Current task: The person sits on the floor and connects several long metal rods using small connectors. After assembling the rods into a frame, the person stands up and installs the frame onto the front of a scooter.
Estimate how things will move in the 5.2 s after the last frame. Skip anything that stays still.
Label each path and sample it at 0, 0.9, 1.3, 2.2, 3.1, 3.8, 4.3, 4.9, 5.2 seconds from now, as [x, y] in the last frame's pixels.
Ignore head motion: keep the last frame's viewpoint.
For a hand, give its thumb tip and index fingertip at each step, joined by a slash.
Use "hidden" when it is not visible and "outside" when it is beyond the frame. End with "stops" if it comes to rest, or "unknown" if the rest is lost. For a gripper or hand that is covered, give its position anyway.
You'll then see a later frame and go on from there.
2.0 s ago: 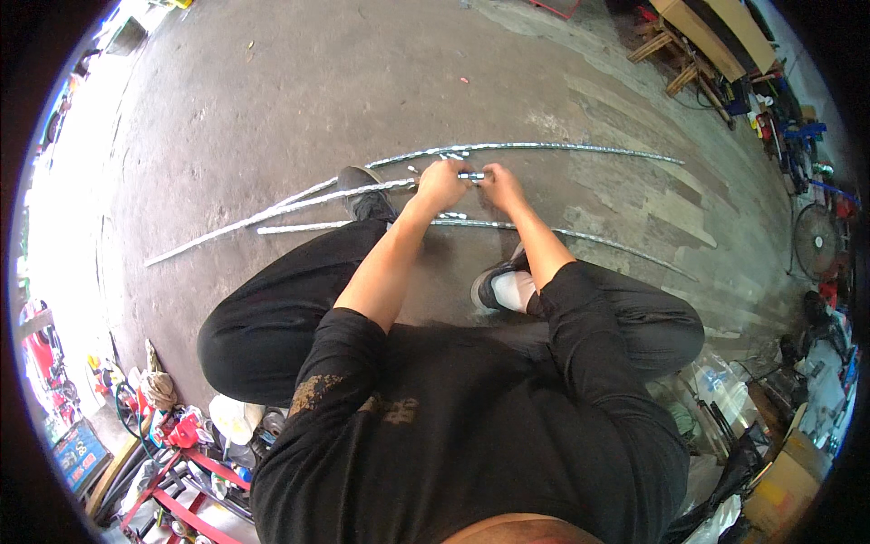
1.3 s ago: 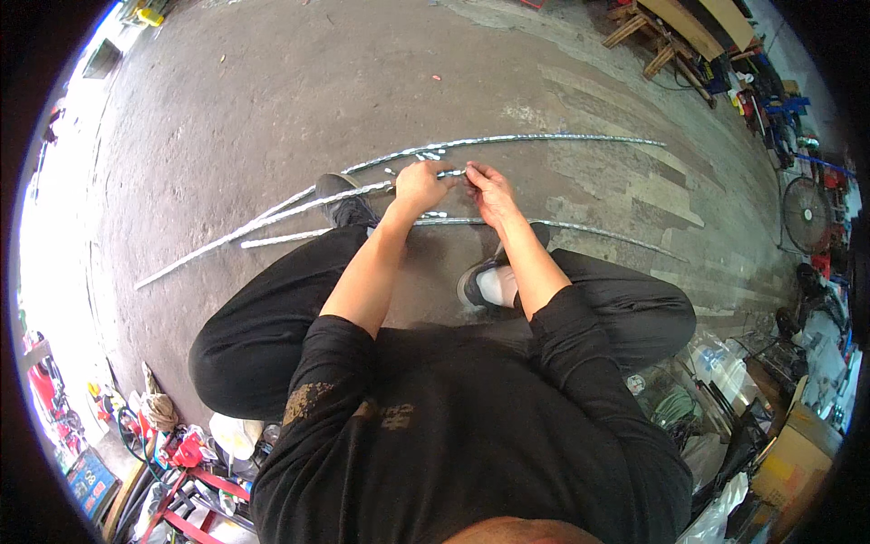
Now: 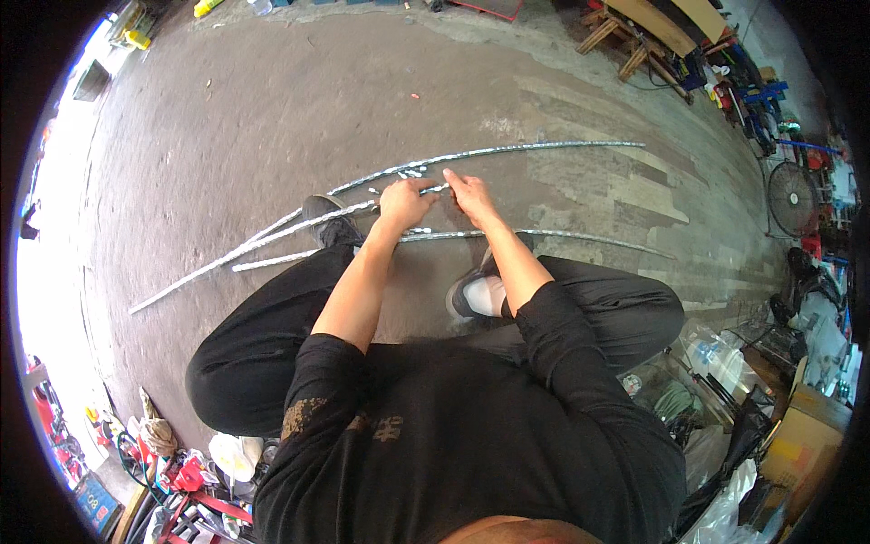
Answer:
right hand: [446, 172]/[450, 194] [449, 173]/[444, 181] [445, 171]/[444, 176] [445, 183]/[444, 176] [452, 174]/[451, 176] [438, 176]/[436, 176] [431, 175]/[426, 182] [435, 170]/[430, 178] [435, 170]/[431, 177]

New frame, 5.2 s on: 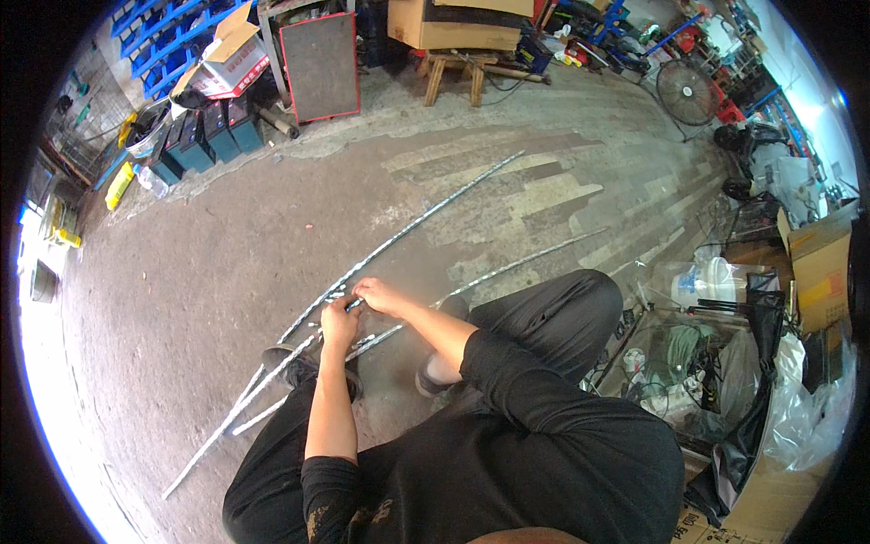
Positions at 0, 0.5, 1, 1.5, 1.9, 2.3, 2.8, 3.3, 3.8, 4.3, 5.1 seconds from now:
long silver metal rod: [264, 384] [259, 387] [260, 388] [262, 386] [265, 383] [266, 382] [265, 383] [253, 400] stops
right hand: [350, 284]/[352, 290] [354, 290]/[355, 298] [358, 290]/[352, 291] [374, 337]/[371, 331] [379, 295]/[375, 290] [373, 292]/[366, 287] [363, 281]/[367, 288] stops

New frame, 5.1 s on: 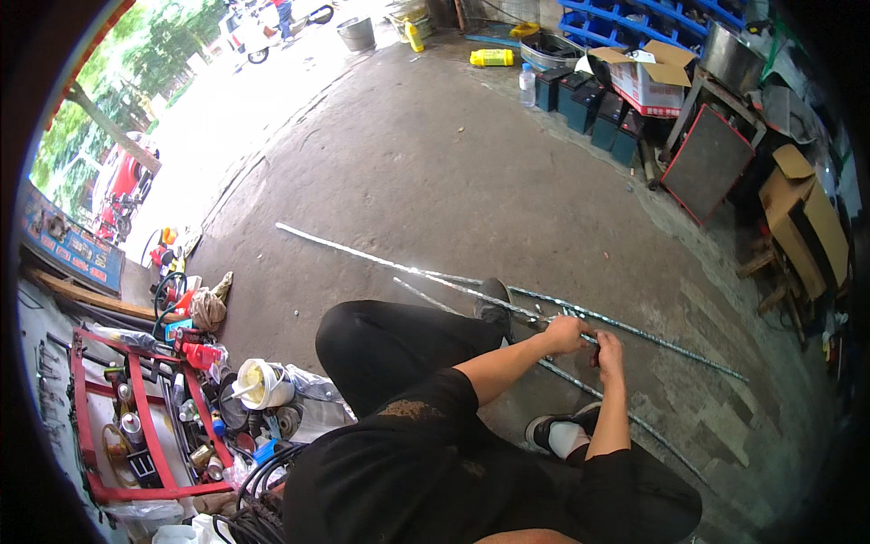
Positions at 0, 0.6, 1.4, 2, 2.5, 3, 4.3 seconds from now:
long silver metal rod: [440, 282] [439, 281] [439, 282] [437, 282] [450, 285] [467, 289] [464, 291]
right hand: [602, 332]/[594, 334] [601, 332]/[594, 331] [598, 333]/[593, 331] [593, 337]/[589, 334] [590, 337]/[588, 347] [583, 332]/[587, 322] [601, 343]/[597, 340]

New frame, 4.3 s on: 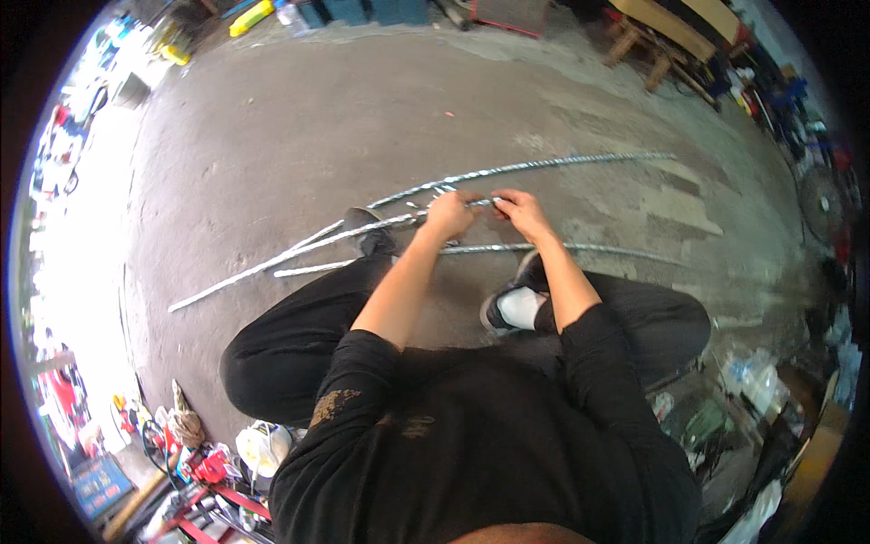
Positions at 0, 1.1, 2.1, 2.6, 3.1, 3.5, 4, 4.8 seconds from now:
long silver metal rod: [334, 238] [313, 245] [342, 233] [340, 234] [338, 233] [316, 238] [323, 238] [334, 235]

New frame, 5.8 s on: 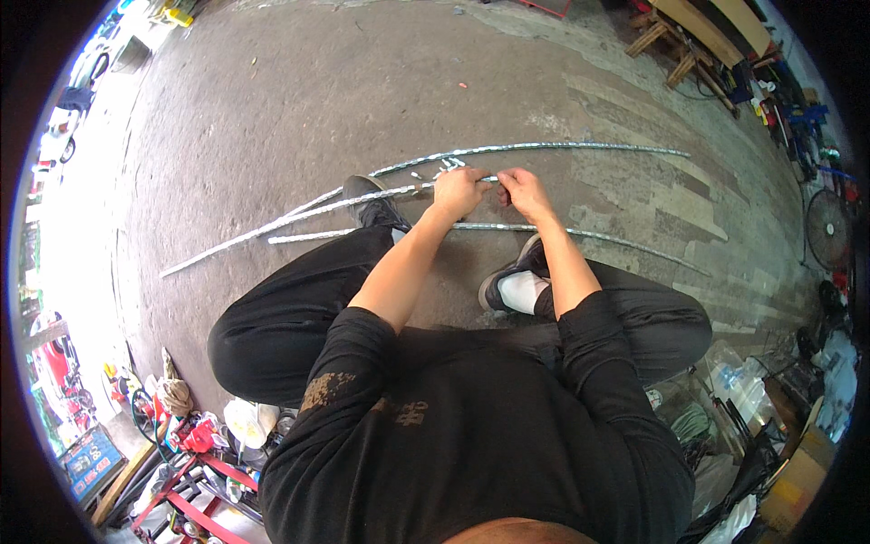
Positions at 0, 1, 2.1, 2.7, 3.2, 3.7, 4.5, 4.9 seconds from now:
long silver metal rod: [329, 207] [301, 216] stops
left hand: [489, 187]/[485, 176] [433, 195]/[434, 183] [445, 193]/[449, 180] stops
right hand: [498, 173]/[495, 180] [456, 169]/[457, 161] [464, 183]/[461, 176] [462, 169]/[461, 179] [462, 170]/[458, 175] [458, 171]/[458, 178] [456, 170]/[453, 178] [455, 169]/[453, 169]

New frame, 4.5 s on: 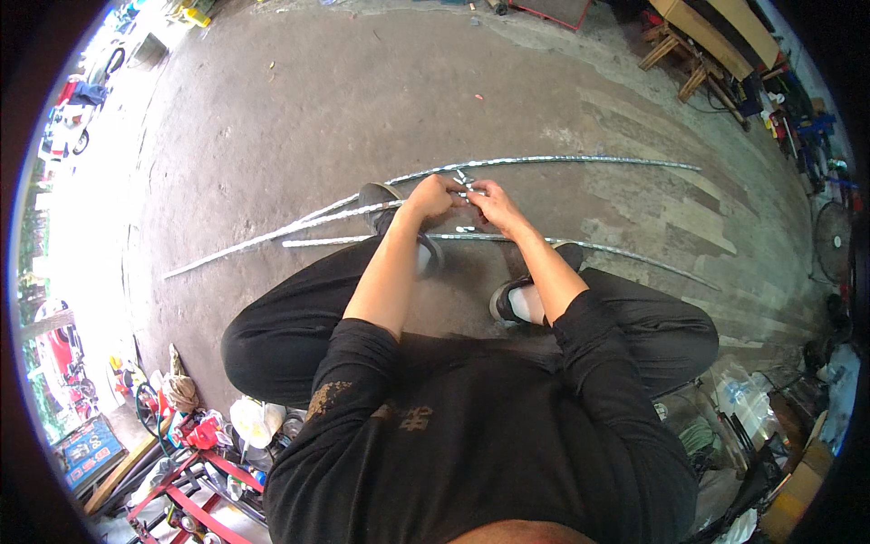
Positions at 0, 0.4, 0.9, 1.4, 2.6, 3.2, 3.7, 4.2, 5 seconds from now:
right hand: [471, 182]/[467, 189] [469, 180]/[467, 181] [467, 183]/[467, 186] [468, 187]/[467, 186] [476, 201]/[477, 192] [488, 193]/[487, 185] [486, 185]/[488, 200] [486, 180]/[483, 188] [482, 180]/[480, 186]

